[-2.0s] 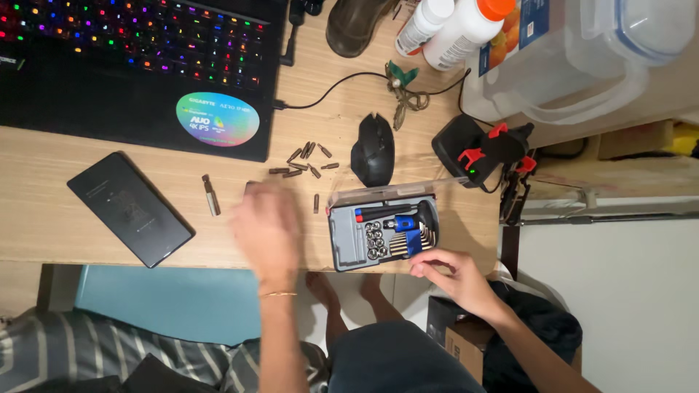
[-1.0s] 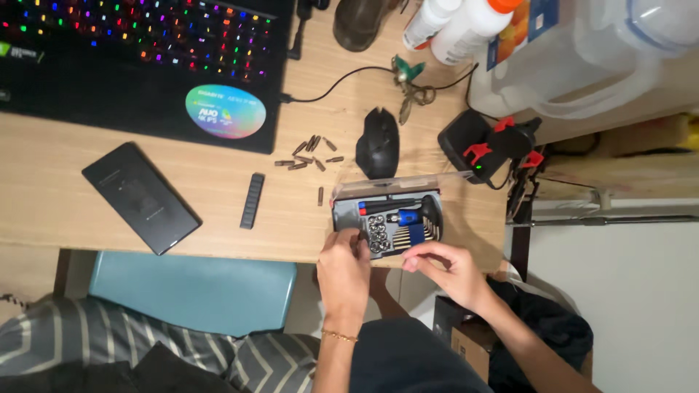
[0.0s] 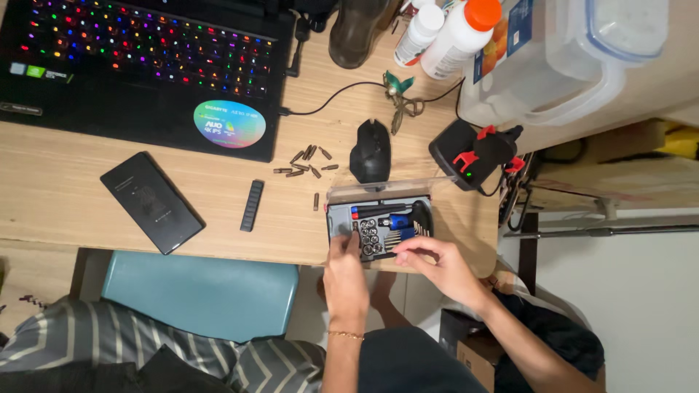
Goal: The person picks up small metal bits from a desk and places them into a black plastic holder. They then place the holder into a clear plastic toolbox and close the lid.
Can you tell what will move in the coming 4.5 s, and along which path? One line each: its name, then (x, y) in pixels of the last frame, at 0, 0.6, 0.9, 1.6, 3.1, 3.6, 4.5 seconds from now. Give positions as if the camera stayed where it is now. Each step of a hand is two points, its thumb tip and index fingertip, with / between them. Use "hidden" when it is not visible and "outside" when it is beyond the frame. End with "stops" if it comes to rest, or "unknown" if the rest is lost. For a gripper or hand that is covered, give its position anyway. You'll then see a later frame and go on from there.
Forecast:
black plastic bit holder: (252, 205) (252, 205) (253, 195) (260, 209) (352, 294) (472, 290) (429, 292)
small metal screwdriver bit: (325, 153) (325, 153) (325, 153) (325, 153) (410, 172) (515, 245) (512, 262)
left hand: (354, 254)/(354, 230) (351, 242)/(348, 232) (273, 209)/(261, 206) (271, 213)/(259, 207) (375, 272)/(388, 239) (447, 279)/(457, 255) (429, 280)/(421, 254)
right hand: (405, 257)/(397, 252) (410, 262)/(402, 258) (417, 262)/(409, 255) (409, 224)/(400, 216) (421, 184)/(419, 157) (516, 256)/(510, 235) (511, 270)/(518, 255)

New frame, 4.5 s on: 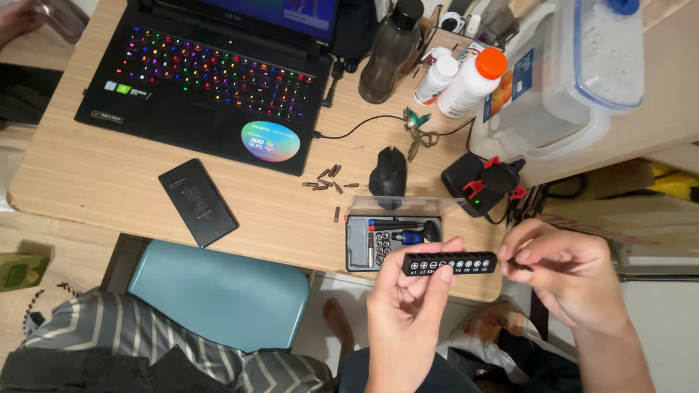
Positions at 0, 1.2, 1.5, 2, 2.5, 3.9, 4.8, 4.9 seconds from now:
black plastic bit holder: (449, 263) (453, 274) (449, 277) (460, 278) (459, 275) (441, 258) (427, 267) (427, 267)
small metal screwdriver bit: (520, 265) (484, 264) (477, 266) (480, 266) (476, 266) (465, 243) (466, 264) (463, 261)
left hand: (446, 271)/(440, 249) (453, 284)/(451, 259) (453, 286)/(454, 263) (449, 283)/(448, 260) (454, 286)/(451, 263) (434, 261)/(434, 251) (428, 271)/(428, 251) (429, 271)/(429, 252)
right hand: (519, 276)/(525, 260) (497, 267)/(495, 254) (491, 269)/(487, 260) (498, 261)/(491, 254) (497, 260)/(491, 249) (486, 230)/(477, 228) (470, 270)/(471, 246) (474, 268)/(475, 246)

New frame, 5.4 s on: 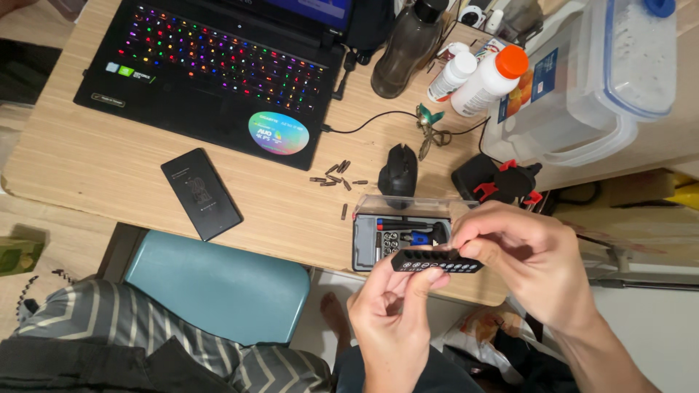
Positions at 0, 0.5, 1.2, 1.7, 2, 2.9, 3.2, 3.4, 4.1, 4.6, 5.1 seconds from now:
black plastic bit holder: (437, 261) (430, 260) (420, 255) (417, 246) (390, 242) (359, 228) (327, 226) (307, 238) (301, 252) (329, 248) (442, 271)
small metal screwdriver bit: hidden hidden hidden (432, 235) (403, 233) (351, 223) (334, 219) (314, 229) (303, 239) (336, 242) hidden
small metal screwdriver bit: (344, 212) (344, 212) (344, 212) (344, 212) (344, 212) (344, 212) (344, 212) (344, 212) (356, 212) (323, 189) (454, 238)
left hand: (431, 268)/(424, 247) (426, 266)/(420, 253) (419, 259)/(410, 244) (412, 252)/(408, 237) (388, 245)/(382, 233) (361, 235)/(349, 213) (331, 236)/(317, 219) (313, 244)/(296, 230) (296, 254)/(287, 240) (334, 257)/(322, 236) (452, 284)/(422, 224)
right hand: (467, 247)/(461, 239) (451, 254)/(447, 246) (441, 246)/(436, 241) (445, 230)/(434, 226) (411, 229)/(404, 226) (374, 212)/(371, 219) (349, 195)/(343, 199) (335, 183)/(331, 178) (350, 208)/(354, 205) (338, 199)/(333, 187) (484, 239)/(472, 217)

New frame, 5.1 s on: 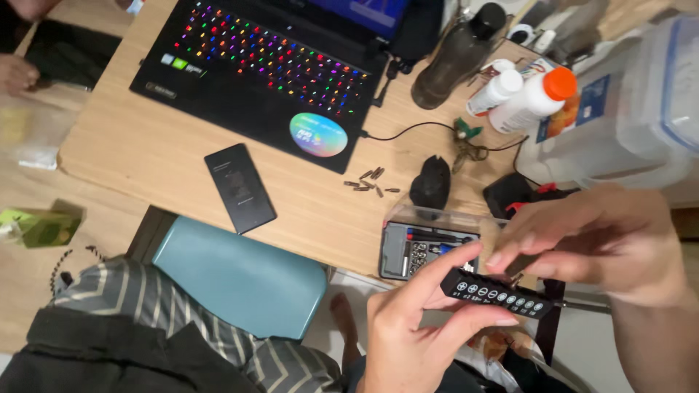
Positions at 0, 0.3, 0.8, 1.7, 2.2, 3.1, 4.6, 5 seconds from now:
black plastic bit holder: (496, 295) (531, 301) (505, 297) (484, 283) (451, 261) (363, 242) (523, 317) (549, 342)
small metal screwdriver bit: (520, 265) (544, 291) (517, 284) (490, 271) (439, 254) (357, 227) hidden hidden
small metal screwdriver bit: (392, 190) (392, 190) (392, 190) (392, 190) (392, 190) (392, 190) (609, 300) (620, 317)
left hand: (505, 309)/(477, 243) (528, 318)/(501, 251) (517, 307)/(492, 260) (486, 289)/(467, 248) (461, 265)/(452, 237) (366, 242)/(332, 209) (536, 326)/(517, 279) (559, 350)/(547, 326)
right hand: (550, 269)/(539, 245) (590, 287)/(563, 277) (534, 289)/(529, 271) (511, 275)/(497, 257) (479, 255)/(471, 252) (402, 183)/(392, 177) (575, 286)/(599, 285) (626, 327)/(637, 314)

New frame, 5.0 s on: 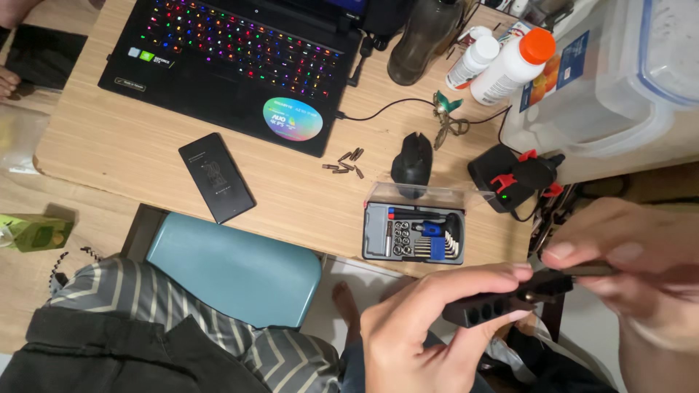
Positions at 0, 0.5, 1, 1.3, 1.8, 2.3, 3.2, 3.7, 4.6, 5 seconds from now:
black plastic bit holder: (508, 298) (494, 299) (458, 266) (445, 266) (421, 263) (429, 266) (418, 265) (435, 259) (418, 270) (423, 256)
small metal screwdriver bit: (588, 270) (526, 292) (489, 262) (469, 261) (443, 256) (466, 259) (449, 261) (473, 254) (448, 256) (449, 248)
left hand: (520, 306)/(504, 281) (503, 301)/(485, 275) (463, 271)/(449, 251) (456, 268)/(443, 251) (436, 259)/(425, 246) (432, 269)/(422, 252) (432, 264)/(418, 250) (446, 265)/(431, 245) (429, 264)/(419, 253) (429, 261)/(416, 244)
right hand: (599, 281)/(607, 266) (548, 293)/(548, 281) (498, 272)/(490, 245) (495, 253)/(484, 243) (469, 244)/(456, 235) (499, 241)/(493, 236) (473, 243)/(462, 239) (486, 263)/(479, 234) (470, 254)/(461, 248) (471, 234)/(451, 230)

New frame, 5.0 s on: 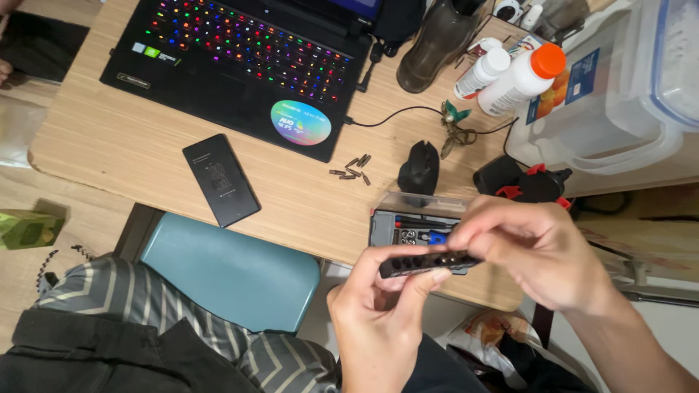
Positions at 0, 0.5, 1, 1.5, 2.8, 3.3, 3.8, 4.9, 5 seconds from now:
black plastic bit holder: (430, 263) (386, 241) (330, 247) (347, 246) (548, 323) (510, 318) (517, 313) (504, 306) (528, 315)
small metal screwdriver bit: (366, 179) (366, 179) (369, 172) hidden (652, 332) (593, 324) (587, 311) (541, 304) (568, 313)
left hand: (437, 269)/(423, 250) (398, 247)/(380, 235) (343, 251)/(325, 241) (361, 249)/(340, 236) (567, 330)/(550, 308) (539, 316)/(521, 292) (539, 308)/(528, 284) (528, 308)/(510, 285) (542, 328)/(520, 300)
right hand: (478, 243)/(458, 238) (453, 160)/(441, 149) (378, 178)/(383, 165) (387, 160)/(381, 147) (606, 320)/(648, 301) (590, 307)/(589, 292) (580, 300)/(577, 285) (549, 297)/(544, 283) (574, 306)/(571, 288)

